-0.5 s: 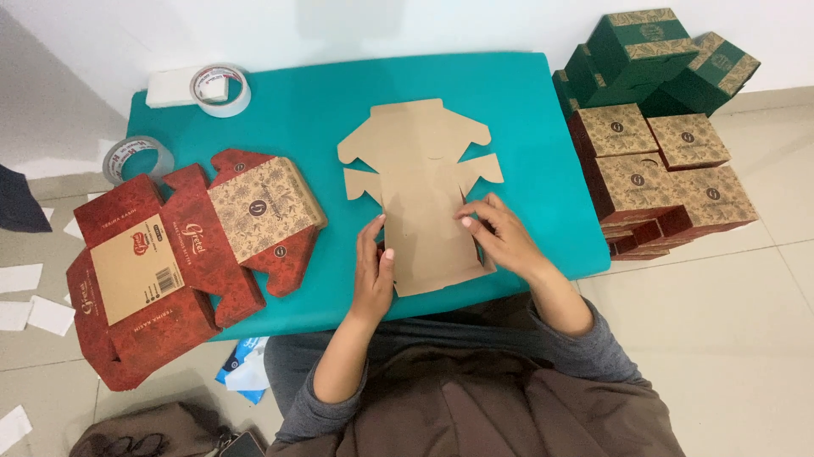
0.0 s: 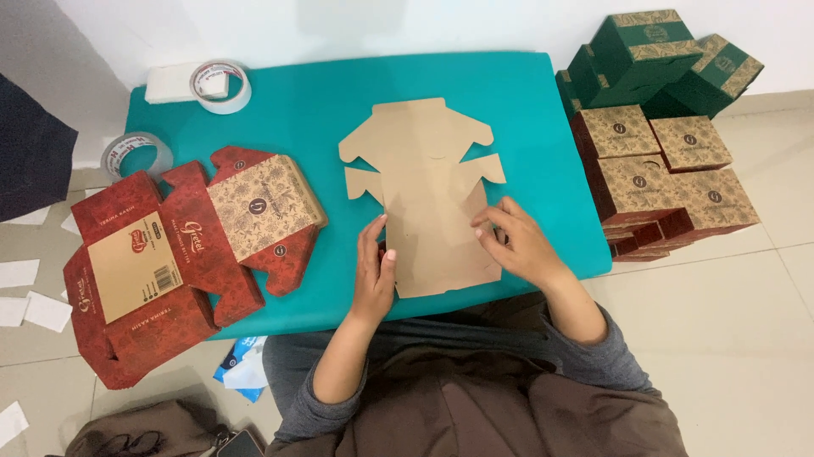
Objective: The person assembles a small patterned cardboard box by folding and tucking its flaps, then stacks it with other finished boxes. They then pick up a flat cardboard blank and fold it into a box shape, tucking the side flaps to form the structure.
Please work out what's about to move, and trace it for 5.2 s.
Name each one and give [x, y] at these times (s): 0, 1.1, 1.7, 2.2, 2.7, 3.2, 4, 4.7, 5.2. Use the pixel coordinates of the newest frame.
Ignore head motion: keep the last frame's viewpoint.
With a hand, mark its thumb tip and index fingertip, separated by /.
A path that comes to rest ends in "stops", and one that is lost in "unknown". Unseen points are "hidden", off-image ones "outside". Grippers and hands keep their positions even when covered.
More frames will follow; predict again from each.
red patterned cardboard box with brown interior: [426, 197] [422, 197] [425, 194] [442, 183] [441, 192] [436, 195] [410, 207] [425, 203] [430, 210]
left hand: [388, 250]/[385, 218] [387, 251]/[385, 218] [385, 259]/[394, 230] [423, 235]/[412, 188] [439, 242]/[446, 221] [455, 244]/[461, 234] [402, 255]/[381, 219] [345, 259]/[323, 228] [375, 258]/[365, 251]
right hand: [480, 231]/[474, 225] [477, 210]/[487, 175] [509, 250]/[500, 249] [451, 284]/[442, 261] [479, 254]/[487, 249] [483, 257]/[473, 242] [516, 240]/[497, 218] [432, 307]/[411, 278] [474, 280]/[462, 263]

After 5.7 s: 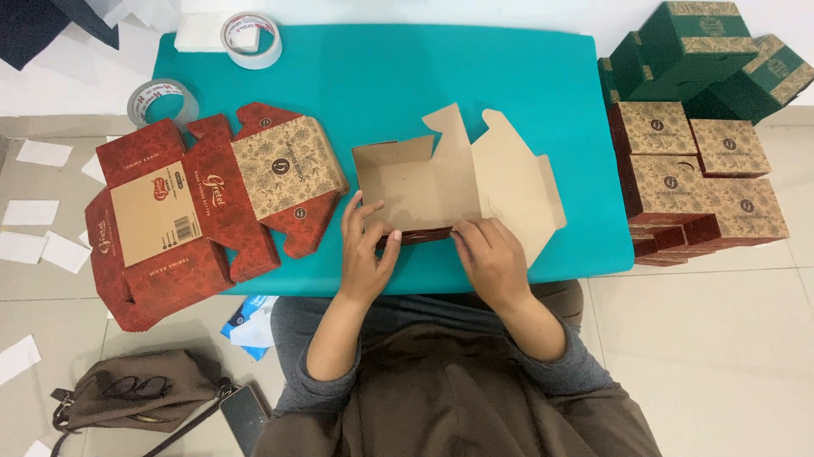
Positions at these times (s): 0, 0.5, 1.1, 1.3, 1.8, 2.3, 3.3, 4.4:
red patterned cardboard box with brown interior: [452, 190] [432, 188] [434, 188] [431, 191] [450, 202] [447, 184] stops
left hand: [398, 229]/[393, 236] [396, 231]/[395, 237] [397, 229]/[393, 235] [392, 241]/[386, 222] [354, 226]/[354, 201] [401, 237]/[407, 230] [433, 229]/[435, 226] [450, 242]/[461, 229]
right hand: [456, 233]/[455, 225] [419, 236]/[415, 232] [436, 243]/[421, 228] [435, 244]/[421, 239] [459, 253]/[457, 232] [474, 250]/[464, 238] [473, 248]/[462, 235] [472, 252]/[479, 234]

